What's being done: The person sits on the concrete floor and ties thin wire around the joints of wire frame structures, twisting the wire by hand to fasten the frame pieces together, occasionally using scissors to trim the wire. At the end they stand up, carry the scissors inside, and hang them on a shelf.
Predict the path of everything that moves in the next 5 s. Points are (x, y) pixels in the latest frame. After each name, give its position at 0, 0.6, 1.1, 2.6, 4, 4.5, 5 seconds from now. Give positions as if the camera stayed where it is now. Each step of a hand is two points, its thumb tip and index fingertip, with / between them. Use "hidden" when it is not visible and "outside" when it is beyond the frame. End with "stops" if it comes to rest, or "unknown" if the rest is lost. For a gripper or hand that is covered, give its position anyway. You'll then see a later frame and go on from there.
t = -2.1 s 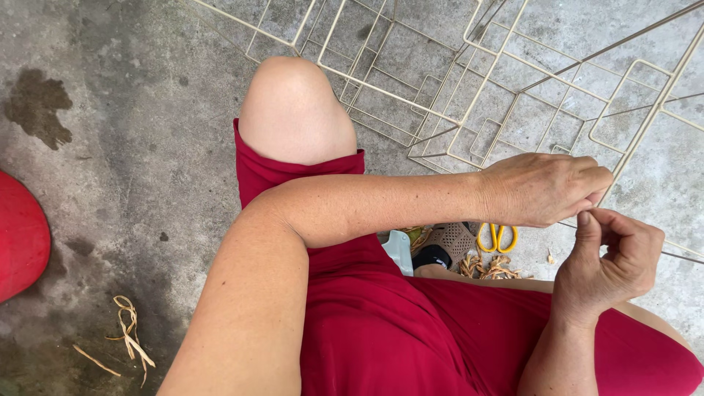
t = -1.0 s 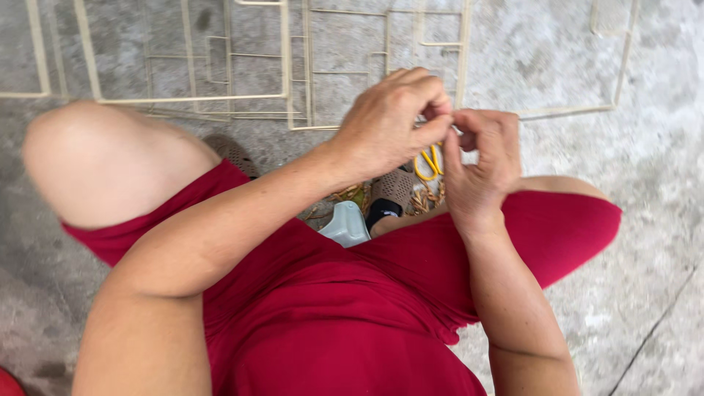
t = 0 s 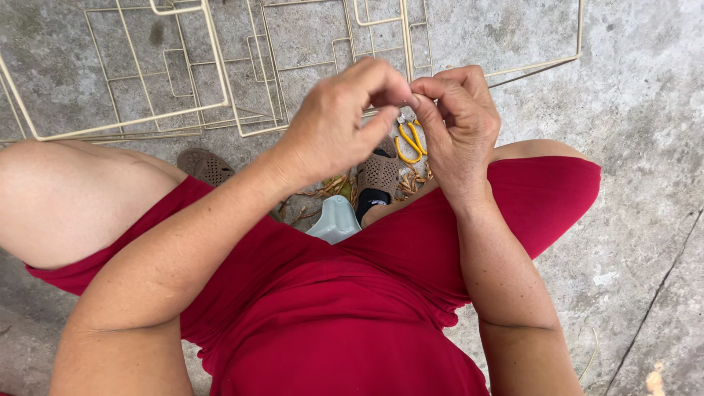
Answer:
cream wire frame assembly: (396, 49) (405, 47) (406, 43) (416, 28) outside outside outside
cream wire box frame: (121, 68) (121, 68) (121, 68) (121, 68) (121, 68) (121, 68) (21, 34)
short thin wire tie: (410, 97) (418, 97) (415, 95) (437, 96) hidden hidden hidden
left hand: (401, 113)/(399, 96) (411, 92)/(396, 95) (406, 93)/(399, 93) (443, 92)/(427, 96) (4, 189)/(1, 177) unknown
right hand: (411, 94)/(414, 87) (420, 104)/(424, 102) (425, 105)/(426, 106) (415, 126)/(417, 125) (280, 110)/(281, 110) (373, 57)/(373, 62) outside

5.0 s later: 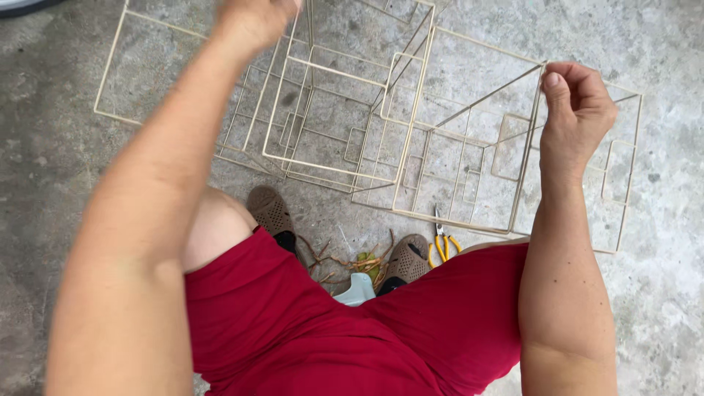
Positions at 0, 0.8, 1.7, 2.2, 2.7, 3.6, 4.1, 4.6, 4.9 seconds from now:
cream wire frame assembly: (484, 143) (492, 110) (462, 156) (462, 156) (496, 84) (430, 127) stops
cream wire box frame: (236, 88) (279, 67) (292, 122) (288, 106) (261, 38) (276, 130) stops
right hand: (554, 74)/(552, 69) (588, 29)/(567, 58) (407, 210)/(407, 201) (415, 103)/(422, 91) (471, 72)/(480, 61) (453, 153)/(460, 150) (373, 169)/(368, 158) (351, 160)/(349, 148) (348, 160)/(349, 144)

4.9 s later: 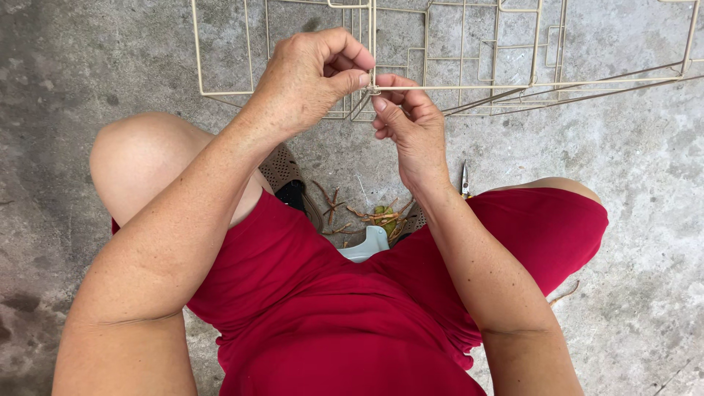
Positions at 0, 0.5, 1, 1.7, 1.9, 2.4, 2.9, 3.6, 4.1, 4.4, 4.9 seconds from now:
short thin wire tie: (373, 89) (380, 107) (378, 106) (374, 105) (374, 107) (382, 120) (381, 119) (378, 119) (379, 115) (382, 118) (374, 112)
left hand: (364, 74)/(364, 62) (377, 102)/(380, 85) (368, 122)/(367, 113) (368, 129)/(372, 116) (365, 127)/(368, 109) (380, 134)/(379, 118) (377, 132)/(380, 122) (372, 129)/(371, 122) (374, 127)/(377, 113) (378, 131)/(376, 118) (373, 126)/(366, 119)
right hand: (379, 102)/(381, 82) (394, 117)/(390, 112) (396, 120)/(393, 113) (399, 120)/(396, 109) (390, 118)/(387, 109) (389, 132)/(388, 124) (392, 128)/(392, 117) (383, 125)/(386, 120) (378, 134)/(382, 126) (390, 132)/(390, 117) (372, 127)/(374, 116)

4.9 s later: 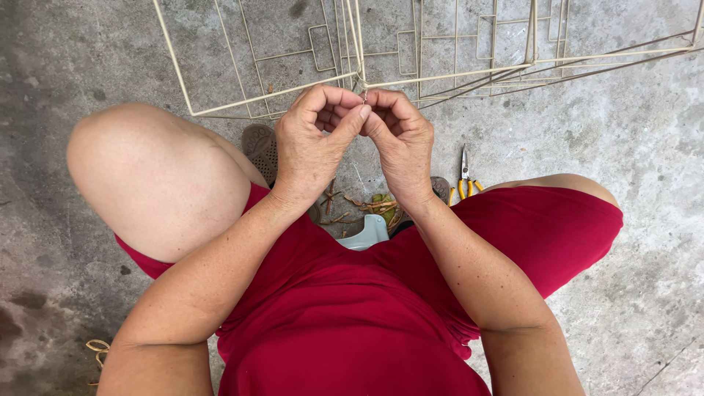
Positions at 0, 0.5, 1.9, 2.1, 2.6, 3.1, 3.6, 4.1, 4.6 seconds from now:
right hand: (364, 112)/(366, 101) (373, 112)/(379, 113) (371, 113)/(376, 107) (374, 115)/(377, 109) (374, 127)/(373, 115) (388, 122)/(383, 109) (364, 110)/(375, 101) (371, 110)/(373, 109) (367, 123)/(369, 114)

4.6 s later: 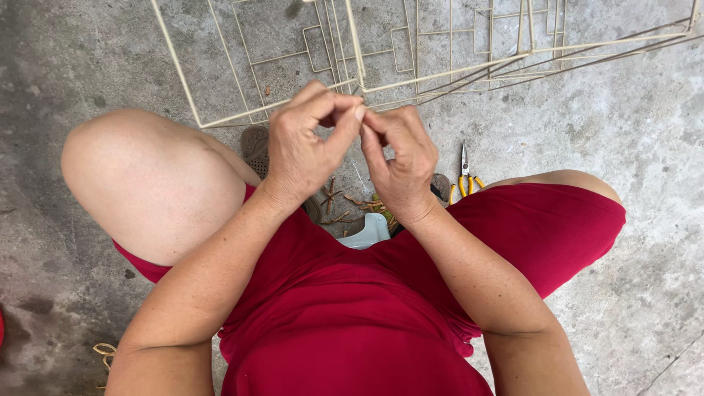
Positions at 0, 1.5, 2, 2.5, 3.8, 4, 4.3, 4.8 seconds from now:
left hand: (358, 109)/(360, 104) (356, 109)/(354, 106) (363, 108)/(353, 113) (353, 109)/(345, 112) (372, 113)/(356, 118) (372, 112)/(351, 119) (368, 111)/(345, 122) (365, 110)/(348, 117)

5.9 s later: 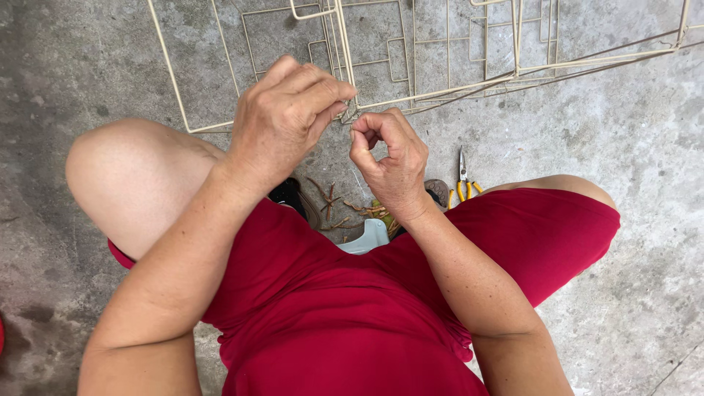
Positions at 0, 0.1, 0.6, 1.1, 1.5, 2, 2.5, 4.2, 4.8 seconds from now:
cream wire frame assembly: (495, 53) (495, 53) (493, 40) (488, 30) (479, 11) outside outside (471, 49) (518, 59)
cream wire box frame: (264, 61) (262, 58) (207, 44) (242, 57) (251, 35) (251, 35) (251, 35) hidden (341, 30)
short thin wire tie: (350, 116) (346, 107) (341, 95) (336, 82) hidden hidden hidden hidden hidden
left hand: (346, 105)/(349, 91) (345, 100)/(342, 91) (278, 22)/(279, 30) (323, 50)/(318, 57) outside/(4, 11) (157, 130)/(161, 126) outside unknown
right hand: (356, 130)/(361, 124) (363, 124)/(367, 118) (361, 113)/(371, 95) (332, 96)/(355, 87) (353, 93)/(360, 83) (381, 95)/(393, 91) (377, 106)/(387, 89) (609, 65)/(612, 58) (473, 83)/(490, 73)

